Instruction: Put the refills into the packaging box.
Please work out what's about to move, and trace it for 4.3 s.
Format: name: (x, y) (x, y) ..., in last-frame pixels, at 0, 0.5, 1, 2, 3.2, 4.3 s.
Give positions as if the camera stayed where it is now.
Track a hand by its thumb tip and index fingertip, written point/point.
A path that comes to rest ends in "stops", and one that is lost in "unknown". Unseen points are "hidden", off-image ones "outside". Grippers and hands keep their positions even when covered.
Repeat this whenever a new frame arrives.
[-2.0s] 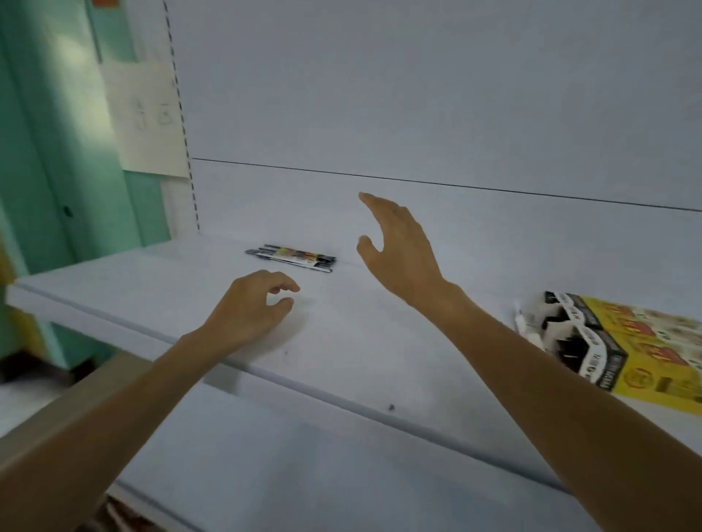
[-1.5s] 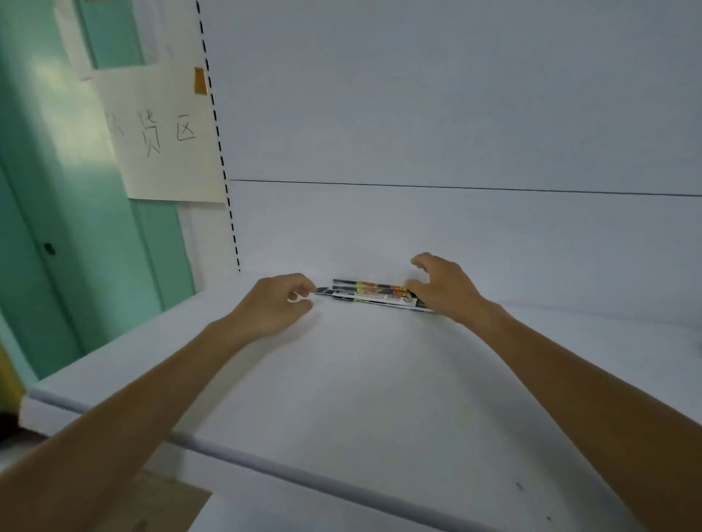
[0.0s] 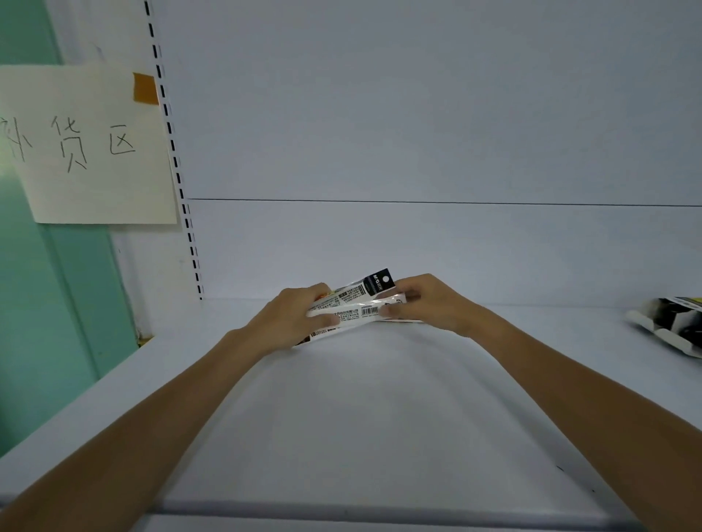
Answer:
first bunch of pen refill packets: (353, 306) (340, 300) (330, 291) (683, 351) (678, 347) (679, 344)
left hand: (342, 316)/(335, 308) (304, 273)/(300, 288) (337, 276)/(348, 282) outside (664, 359)/(648, 361) (686, 349)/(657, 350)
right hand: (376, 316)/(371, 303) (399, 299)/(388, 295) (395, 271)/(382, 257) outside outside outside

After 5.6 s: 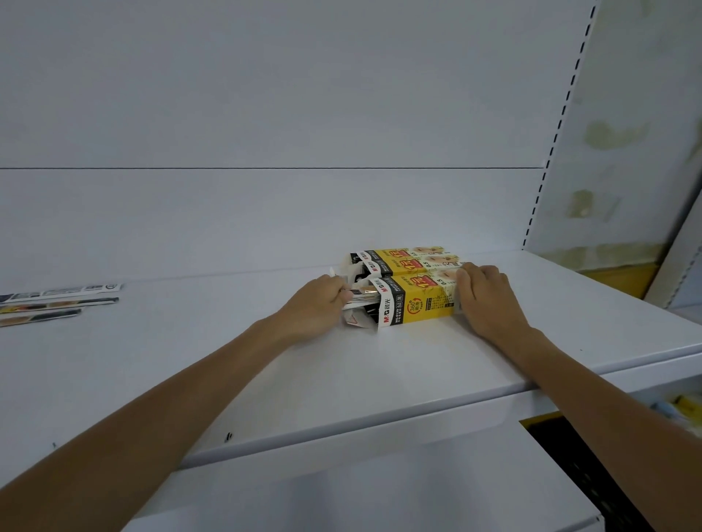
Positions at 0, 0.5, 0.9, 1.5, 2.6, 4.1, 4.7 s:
first bunch of pen refill packets: (355, 297) (351, 292) (356, 293) (376, 302) hidden hidden hidden
left hand: (347, 287)/(344, 298) (344, 284)/(333, 280) (355, 291)/(351, 288) (378, 295)/(379, 286) (380, 295)/(389, 289) outside outside
right hand: (478, 298)/(474, 288) (454, 275)/(464, 271) (476, 316)/(469, 294) (491, 319)/(484, 292) (479, 309)/(477, 290) (72, 291)/(79, 263) (43, 309)/(61, 306)

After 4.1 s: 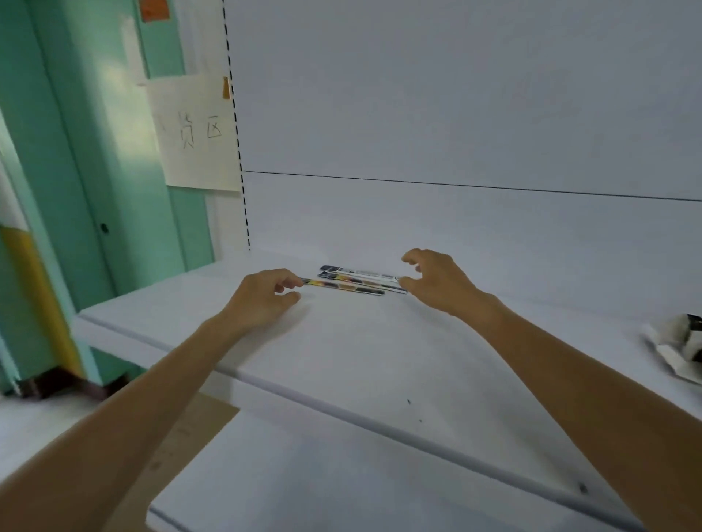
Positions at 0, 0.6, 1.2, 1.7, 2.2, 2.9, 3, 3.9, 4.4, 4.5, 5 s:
second bunch of pen refill packets: (353, 281) (350, 284) (377, 284) (418, 300) (651, 333) (649, 367) (661, 368) (652, 373) (672, 381) (685, 380) (688, 373)
left hand: (297, 293)/(302, 285) (319, 283)/(322, 269) (343, 276)/(339, 275) (403, 300)/(399, 295) (690, 348)/(655, 348) outside/(677, 384) outside/(679, 383) (695, 371)/(675, 385) outside/(698, 384) outside outside
right hand: (399, 278)/(402, 256) (363, 284)/(369, 285) (373, 298)/(395, 254) (440, 300)/(450, 297) outside outside outside outside outside outside outside

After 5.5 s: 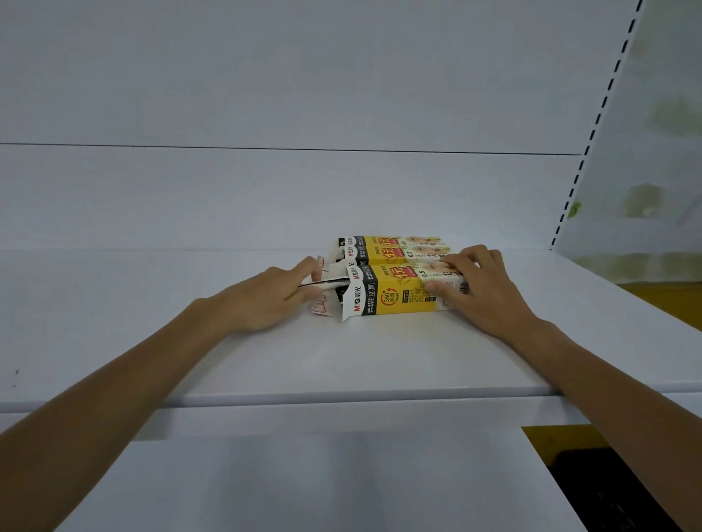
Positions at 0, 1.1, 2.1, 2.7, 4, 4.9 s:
second bunch of pen refill packets: (313, 285) (297, 297) (307, 290) (317, 293) hidden hidden
left hand: (320, 285)/(316, 285) (293, 291)/(275, 309) (290, 286)/(285, 272) (305, 283)/(313, 289) (335, 285)/(344, 285) (342, 276)/(358, 278)

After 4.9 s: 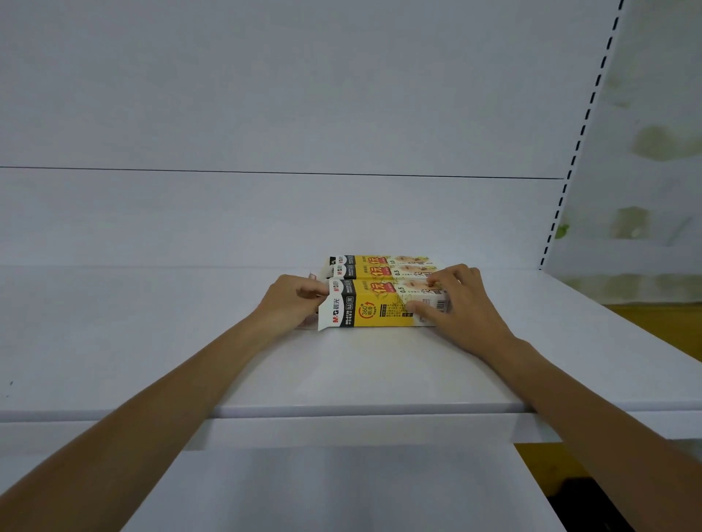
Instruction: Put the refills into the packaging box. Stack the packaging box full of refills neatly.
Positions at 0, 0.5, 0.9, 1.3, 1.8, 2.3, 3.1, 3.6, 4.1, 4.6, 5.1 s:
yellow and white refill box: (384, 303) (385, 303) (382, 304) (372, 302) (351, 284) (330, 279) (331, 281) (338, 282) (329, 282) stops
left hand: (329, 294)/(343, 295) (325, 314)/(331, 309) (322, 313)/(340, 303) (294, 305)/(321, 293) (314, 272)/(297, 248) (354, 237)/(318, 175) (356, 243)/(297, 184) (363, 250)/(319, 188) (353, 244)/(303, 183) (346, 245)/(272, 166) (345, 247)/(315, 194)
right hand: (408, 303)/(425, 278) (407, 303)/(425, 278) (408, 303)/(425, 280) (401, 314)/(416, 282) (336, 299)/(360, 270) (365, 212)/(364, 188) (319, 183)/(333, 197) (322, 192)/(330, 223) (315, 129)/(330, 203) (347, 150)/(322, 161) (334, 179)/(346, 144)

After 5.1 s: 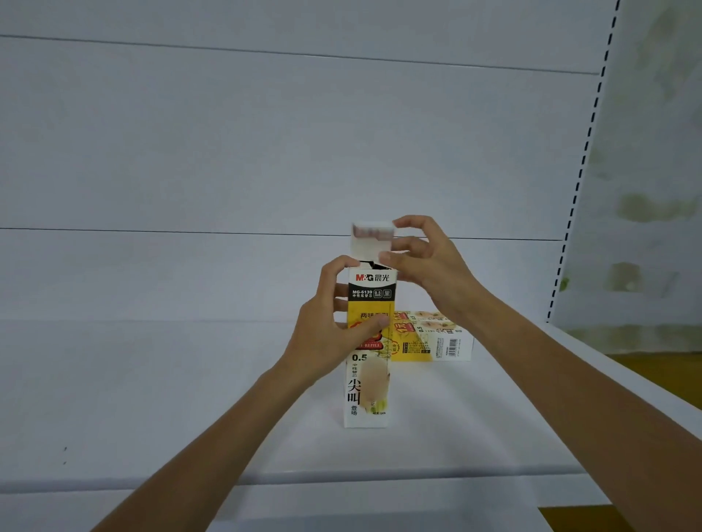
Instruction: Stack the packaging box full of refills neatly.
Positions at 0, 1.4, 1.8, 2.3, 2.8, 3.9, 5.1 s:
yellow and white refill box: (369, 343) (362, 331) (413, 380) (421, 364) stops
yellow and white refill box: (419, 341) (419, 341) (419, 341) (419, 341) (420, 329) (321, 339) (293, 352)
left hand: (389, 314)/(364, 268) (344, 290)/(326, 266) (368, 376)/(337, 355) (375, 330)/(349, 338) (348, 334)/(346, 332) (320, 292)/(303, 264) (322, 302)/(299, 278)
right hand: (378, 254)/(387, 224) (360, 407)/(379, 343) (448, 386)/(442, 341) (457, 328)/(457, 322) (404, 336)/(394, 320) (331, 291)/(333, 254) (291, 212)/(289, 259)

